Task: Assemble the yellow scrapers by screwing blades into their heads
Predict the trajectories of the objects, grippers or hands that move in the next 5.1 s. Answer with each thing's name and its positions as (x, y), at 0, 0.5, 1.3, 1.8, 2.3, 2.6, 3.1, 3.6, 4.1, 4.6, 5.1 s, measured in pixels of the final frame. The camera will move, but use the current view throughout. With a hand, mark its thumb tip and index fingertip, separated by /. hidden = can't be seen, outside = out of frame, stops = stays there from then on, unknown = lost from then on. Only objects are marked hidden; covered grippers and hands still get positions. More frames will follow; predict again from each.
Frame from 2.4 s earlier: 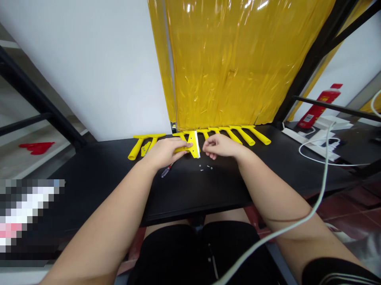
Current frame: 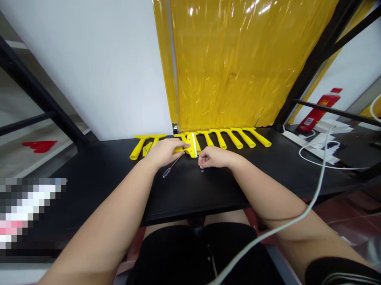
yellow scraper with blade: (185, 147) (187, 148) (189, 149) (191, 147) (168, 144) (170, 148) (176, 150) (179, 153) (178, 152) (169, 145) (165, 144)
small silver screw: (201, 165) (197, 148) (198, 146) hidden hidden hidden hidden hidden hidden hidden hidden
small silver screw: (209, 168) (209, 168) (209, 168) (209, 168) (208, 168) (208, 160) (203, 137) (199, 141) (198, 142) hidden hidden
left hand: (184, 152)/(188, 147) (187, 152)/(191, 146) (189, 153)/(196, 148) (190, 151)/(197, 151) (175, 131)/(168, 128) (179, 136)/(173, 131) (185, 141)/(180, 135) (190, 142)/(184, 137) (189, 142)/(184, 137) (176, 131)/(170, 128) (170, 130)/(163, 127)
right hand: (203, 169)/(201, 168) (195, 152)/(198, 150) (194, 146)/(198, 145) (198, 141)/(201, 144) (211, 172)/(209, 170) (211, 162)/(210, 162) (202, 139)/(205, 137) (197, 142)/(199, 141) (198, 143)/(204, 137) (184, 159)/(187, 157) (179, 181)/(182, 179)

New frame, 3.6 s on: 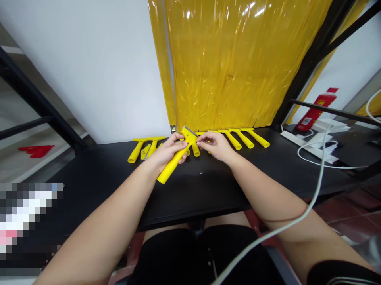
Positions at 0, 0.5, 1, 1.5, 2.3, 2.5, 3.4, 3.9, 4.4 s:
yellow scraper with blade: (178, 155) (176, 155) (168, 147) (163, 146) (166, 148) (167, 149) (170, 154) stops
small screwdriver: (167, 173) (167, 173) (167, 173) (173, 175) (201, 134) (201, 134) (201, 138) stops
left hand: (188, 145)/(183, 139) (188, 144)/(182, 139) (174, 133)/(168, 130) (168, 132)/(161, 130) (172, 136)/(166, 133) (173, 137)/(168, 133) (181, 140)/(174, 137) stops
right hand: (196, 144)/(198, 143) (196, 144)/(202, 138) (183, 161)/(186, 159) (178, 184)/(181, 181) (202, 135)/(205, 133) (201, 135)/(203, 133) (201, 136)/(205, 137) (204, 134)/(206, 142) (199, 139)/(202, 139)

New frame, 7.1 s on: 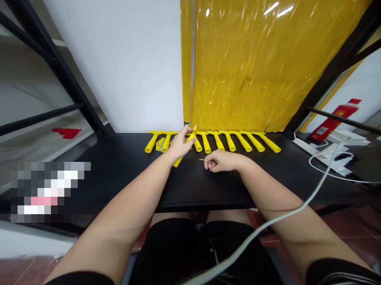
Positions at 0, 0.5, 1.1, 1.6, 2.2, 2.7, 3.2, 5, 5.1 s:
yellow scraper with blade: (186, 146) (190, 150) (193, 154) (195, 156) (194, 158) (195, 158) (196, 159) (188, 149) (187, 150)
small screwdriver: (208, 161) (208, 164) (218, 140) (221, 139) hidden hidden hidden (218, 128) (219, 132)
small silver screw: hidden (209, 168) (210, 146) (210, 145) (207, 144) (207, 143) (208, 143) hidden hidden
left hand: (195, 139)/(193, 133) (201, 144)/(198, 138) (207, 147)/(202, 142) (207, 149)/(203, 143) (208, 149)/(204, 145) (209, 149)/(205, 145) (209, 150)/(205, 145) (196, 139)/(194, 134) (195, 138)/(193, 134)
right hand: (214, 171)/(207, 171) (217, 170)/(211, 171) (211, 148)/(213, 147) (208, 144)/(212, 143) (207, 144)/(210, 143) (207, 144)/(210, 143) (207, 144)/(211, 142) (216, 135)/(222, 132) (216, 134)/(219, 132)

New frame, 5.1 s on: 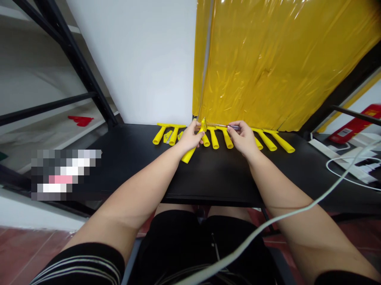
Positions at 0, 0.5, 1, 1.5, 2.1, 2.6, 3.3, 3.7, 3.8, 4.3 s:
yellow scraper with blade: (195, 143) (195, 143) (196, 144) (196, 144) (194, 143) (193, 142) (193, 143) (193, 143) (193, 143) (192, 134)
small screwdriver: (229, 127) (226, 127) (226, 127) (227, 127) (225, 129) (221, 130) (222, 133) (221, 132) (221, 130) (215, 128)
right hand: (226, 128)/(230, 127) (225, 128)/(225, 126) (224, 128)/(224, 127) (225, 127)/(225, 126) (222, 129)/(225, 131) (225, 127)/(225, 137) (220, 133)/(223, 134) (219, 132)/(223, 133) (221, 129)/(224, 135) (218, 131)/(221, 143)

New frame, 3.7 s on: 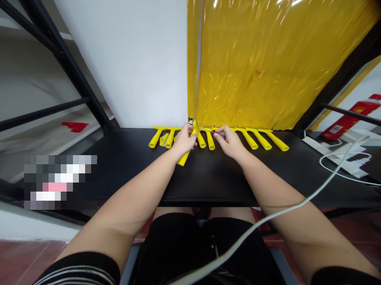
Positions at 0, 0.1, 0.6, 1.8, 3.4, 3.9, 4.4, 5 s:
yellow scraper with blade: (189, 146) (189, 145) (188, 136) (172, 126) hidden (189, 138) stops
small screwdriver: (216, 133) (216, 132) (210, 130) (209, 136) (197, 148) stops
left hand: (197, 134)/(195, 130) (198, 134)/(196, 130) (196, 130)/(195, 125) (176, 117)/(171, 113) unknown
right hand: (214, 134)/(218, 135) (216, 131)/(219, 136) (212, 132)/(217, 144) (210, 139)/(207, 140) (201, 148)/(200, 145) stops

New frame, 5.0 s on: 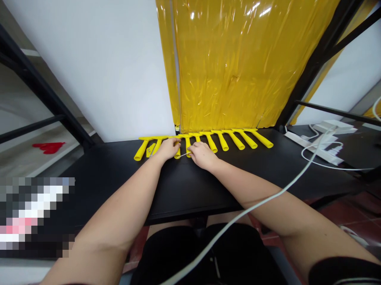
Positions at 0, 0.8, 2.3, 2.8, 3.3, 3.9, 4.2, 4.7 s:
small screwdriver: (188, 154) (212, 131) (215, 139) (220, 131) (222, 132) (215, 132) (206, 137) (206, 161)
yellow scraper handle without blade: (157, 146) (156, 144) (210, 137) (213, 136) (215, 137) (209, 143) (200, 149) (177, 135)
yellow clamp plate: (165, 149) (165, 149) (165, 148) (161, 160) (163, 173) (201, 173) stops
metal scraper blade: (168, 149) (168, 149) (168, 149) (166, 160) (166, 175) (202, 177) stops
left hand: (179, 144)/(182, 141) (163, 149)/(162, 143) (166, 148)/(167, 144) (162, 162)/(164, 160) (163, 177)/(165, 168) (199, 178)/(201, 166) (201, 158)/(200, 146) (178, 142)/(176, 140)
right hand: (190, 154)/(188, 151) (209, 134)/(209, 136) (209, 128)/(214, 135) (211, 129)/(216, 134) (213, 129)/(218, 134) (205, 136)/(213, 140) (196, 145)/(201, 146) (212, 164)/(211, 163)

